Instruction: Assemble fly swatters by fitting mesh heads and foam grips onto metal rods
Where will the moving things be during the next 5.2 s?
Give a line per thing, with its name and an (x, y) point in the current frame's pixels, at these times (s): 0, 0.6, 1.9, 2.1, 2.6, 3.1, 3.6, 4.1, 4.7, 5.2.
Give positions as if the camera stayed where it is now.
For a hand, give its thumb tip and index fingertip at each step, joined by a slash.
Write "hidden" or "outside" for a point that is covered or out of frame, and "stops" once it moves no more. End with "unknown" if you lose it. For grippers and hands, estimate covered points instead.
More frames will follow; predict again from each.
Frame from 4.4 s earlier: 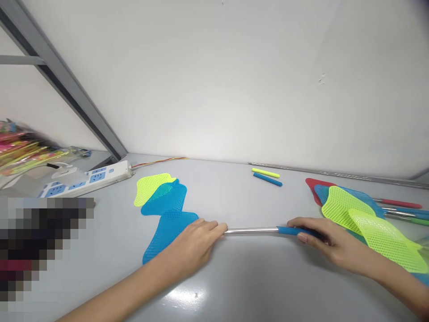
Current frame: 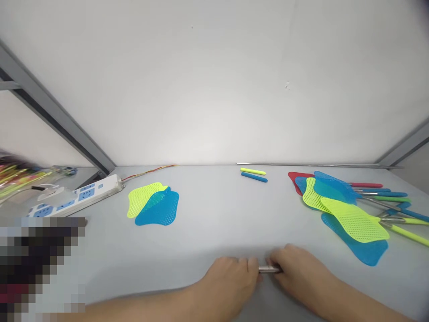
telescopic metal rod: (265, 268) (254, 277) (254, 212) (252, 218) (250, 234) (252, 250) (252, 254) (258, 224) (246, 225) (253, 227)
blue mesh swatter head: (158, 207) (158, 207) (177, 223) (187, 236) (197, 252) (196, 258) (199, 255) (202, 241) (184, 229) (180, 232)
blue foam grip: (254, 177) (254, 177) (254, 177) (254, 177) (254, 177) (254, 177) (254, 177) (254, 176) (282, 204) (289, 224)
left hand: (251, 277)/(250, 282) (231, 284)/(235, 289) (185, 205)/(183, 196) (201, 218)/(197, 223) (211, 229)/(206, 238) (220, 242)/(216, 253) (222, 243)/(220, 253) (225, 221)/(224, 229) (240, 237)/(237, 233) (232, 231)/(234, 237)
right hand: (283, 271)/(281, 282) (266, 276)/(273, 296) (260, 213)/(259, 228) (257, 218)/(258, 234) (254, 234)/(255, 246) (263, 246)/(267, 261) (257, 252)/(258, 267) (257, 182)/(255, 181) (287, 206)/(276, 201) (293, 226)/(281, 224)

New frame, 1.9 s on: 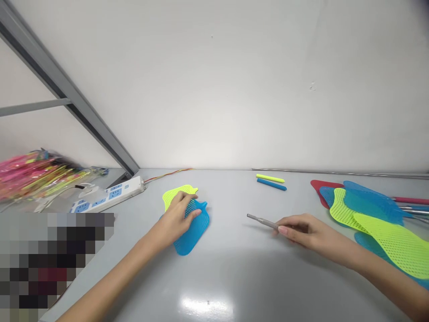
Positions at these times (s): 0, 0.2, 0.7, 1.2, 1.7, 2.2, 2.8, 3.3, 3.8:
telescopic metal rod: (272, 224) (270, 231) (268, 249) (269, 266) (269, 270) (276, 237) (263, 237) (270, 240) (264, 260)
blue mesh swatter head: (192, 228) (202, 244) (212, 262) (210, 268) (213, 265) (216, 250) (199, 236) (194, 238) (189, 250)
blue foam grip: (271, 184) (271, 184) (271, 184) (271, 184) (271, 184) (270, 183) (304, 216) (314, 242) (291, 261)
left hand: (200, 210)/(198, 201) (216, 226)/(211, 230) (226, 238)/(221, 248) (235, 253)/(231, 265) (236, 254)/(235, 265) (239, 230)/(238, 239) (256, 250)/(252, 244) (247, 242)/(249, 248) (239, 268)/(252, 275)
right hand: (279, 226)/(277, 242) (276, 232)/(276, 249) (273, 249)/(273, 263) (282, 263)/(287, 281) (275, 268)/(277, 286) (274, 190)/(271, 188) (310, 219)/(297, 213) (318, 244)/(303, 239) (284, 267)/(294, 285)

